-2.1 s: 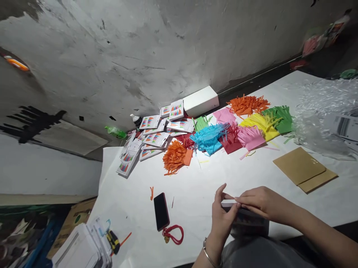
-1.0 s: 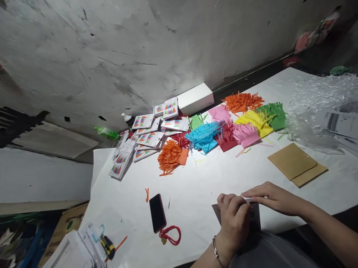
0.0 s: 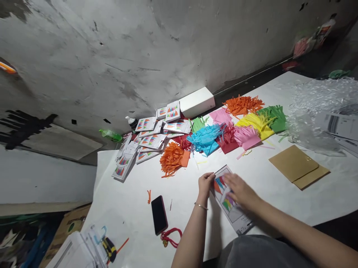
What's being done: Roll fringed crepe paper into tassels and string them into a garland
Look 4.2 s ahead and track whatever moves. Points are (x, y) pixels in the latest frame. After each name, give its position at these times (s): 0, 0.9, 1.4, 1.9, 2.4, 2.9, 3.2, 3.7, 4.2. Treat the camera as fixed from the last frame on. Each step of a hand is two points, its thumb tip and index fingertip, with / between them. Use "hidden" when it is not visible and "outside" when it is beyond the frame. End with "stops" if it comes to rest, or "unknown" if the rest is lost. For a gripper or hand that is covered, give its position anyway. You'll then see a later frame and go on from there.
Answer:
packaged tassel garland with colorful label: (232, 201) (243, 215) (261, 199) (283, 187) (291, 180) (290, 181) (287, 182) (294, 168) (310, 195)
left hand: (216, 174)/(216, 175) (227, 186)/(228, 184) (253, 169)/(251, 166) (272, 159)/(268, 152) (278, 152)/(278, 158) (278, 153)/(277, 158) (274, 153)/(272, 155) (286, 149)/(281, 149) (284, 166)/(285, 165)
right hand: (227, 192)/(222, 179) (244, 186)/(238, 184) (269, 184)/(265, 189) (283, 150)/(280, 150) (283, 150)/(281, 152) (288, 149)/(282, 151) (290, 149)/(287, 152) (291, 152)/(286, 140) (303, 166)/(308, 170)

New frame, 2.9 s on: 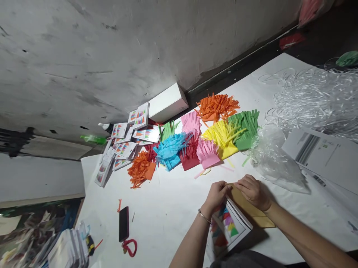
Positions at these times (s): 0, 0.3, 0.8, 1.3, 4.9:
packaged tassel garland with colorful label: (228, 229) (228, 227) (217, 232) outside hidden
folded stack of green fringed paper: (244, 129) (244, 129) (244, 129) (244, 129) (230, 148)
left hand: (230, 186)/(230, 191) (228, 184)/(228, 184) (217, 203)/(217, 197) (166, 265)/(176, 255) unknown
right hand: (239, 186)/(233, 187) (240, 187)/(238, 189) (228, 202)/(230, 183) outside (232, 146)/(224, 149)

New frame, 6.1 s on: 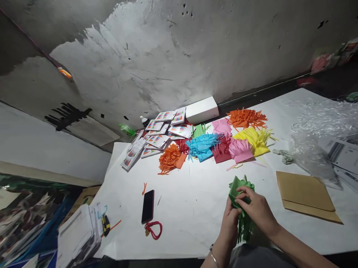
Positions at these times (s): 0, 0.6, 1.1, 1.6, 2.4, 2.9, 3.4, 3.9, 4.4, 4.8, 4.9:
folded stack of green fringed paper: (241, 199) (240, 196) (240, 203) (241, 206) (236, 158) (274, 123) stops
unfolded green fringed paper sheets: hidden hidden hidden hidden hidden hidden (263, 193) (228, 207) (228, 204) stops
left hand: (242, 210)/(239, 190) (228, 197)/(243, 194) (234, 198)/(238, 193) (230, 206)/(233, 191) (238, 132)/(235, 134) (298, 144)/(294, 128) (230, 183)/(238, 184) (225, 236)/(228, 214) (219, 221)/(221, 210) (229, 218)/(231, 217) (229, 219)/(231, 217)
right hand: (239, 198)/(235, 192) (237, 202)/(232, 201) (239, 197)/(244, 203) (246, 197)/(237, 196) unknown

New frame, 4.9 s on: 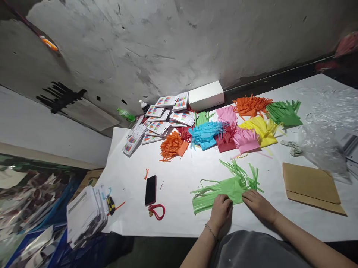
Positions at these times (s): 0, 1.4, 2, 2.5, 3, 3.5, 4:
unfolded green fringed paper sheets: (230, 191) (233, 191) (238, 193) (236, 197) (237, 196) (237, 198) (239, 202)
left hand: (230, 205)/(232, 203) (230, 201)/(233, 202) (231, 202)/(235, 204) (231, 209)/(235, 209) (230, 199)/(232, 202) (225, 189)/(227, 193) (231, 197)/(234, 194)
right hand: (246, 200)/(241, 200) (266, 187)/(261, 180) (260, 196)/(255, 186) (280, 194)/(279, 183) (246, 196)/(245, 199) (242, 184)/(241, 185) (244, 193)/(240, 194)

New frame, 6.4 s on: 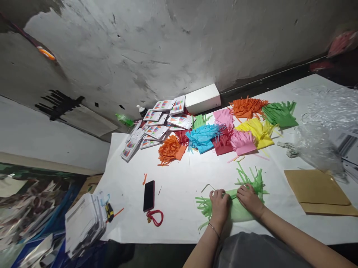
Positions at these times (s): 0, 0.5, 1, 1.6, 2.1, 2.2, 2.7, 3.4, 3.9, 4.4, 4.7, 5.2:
unfolded green fringed paper sheets: (236, 208) (236, 208) (239, 208) (236, 204) (243, 200) (245, 201) (296, 165) stops
green crepe paper tassel: (232, 194) (233, 194) (234, 193) (229, 195) (281, 173) (295, 167) (291, 195) (304, 190) (320, 167) (315, 171) (313, 178) (315, 178)
clear plastic bag: (317, 150) (317, 150) (317, 150) (317, 150) (317, 150) (317, 150) (317, 150) (317, 150) (307, 137) (306, 139) (302, 141) (300, 143)
left hand: (228, 199)/(229, 197) (229, 200)/(228, 200) (229, 198)/(231, 199) (236, 207)/(237, 205) (233, 206)/(235, 200) (237, 202)/(241, 198) (298, 194)/(287, 196) (306, 166)/(302, 171) (285, 139)/(283, 142) (290, 152)/(287, 154) (291, 150)/(289, 152) (285, 145)/(283, 147)

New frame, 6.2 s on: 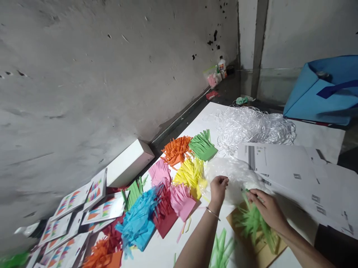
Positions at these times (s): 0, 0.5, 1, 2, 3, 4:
unfolded green fringed paper sheets: (222, 252) (222, 252) (222, 252) (222, 252) outside outside
green crepe paper tassel: (253, 220) outside outside outside outside outside
left hand: (228, 181)/(230, 181) outside outside outside outside outside
right hand: (248, 194)/(248, 198) outside outside outside outside outside

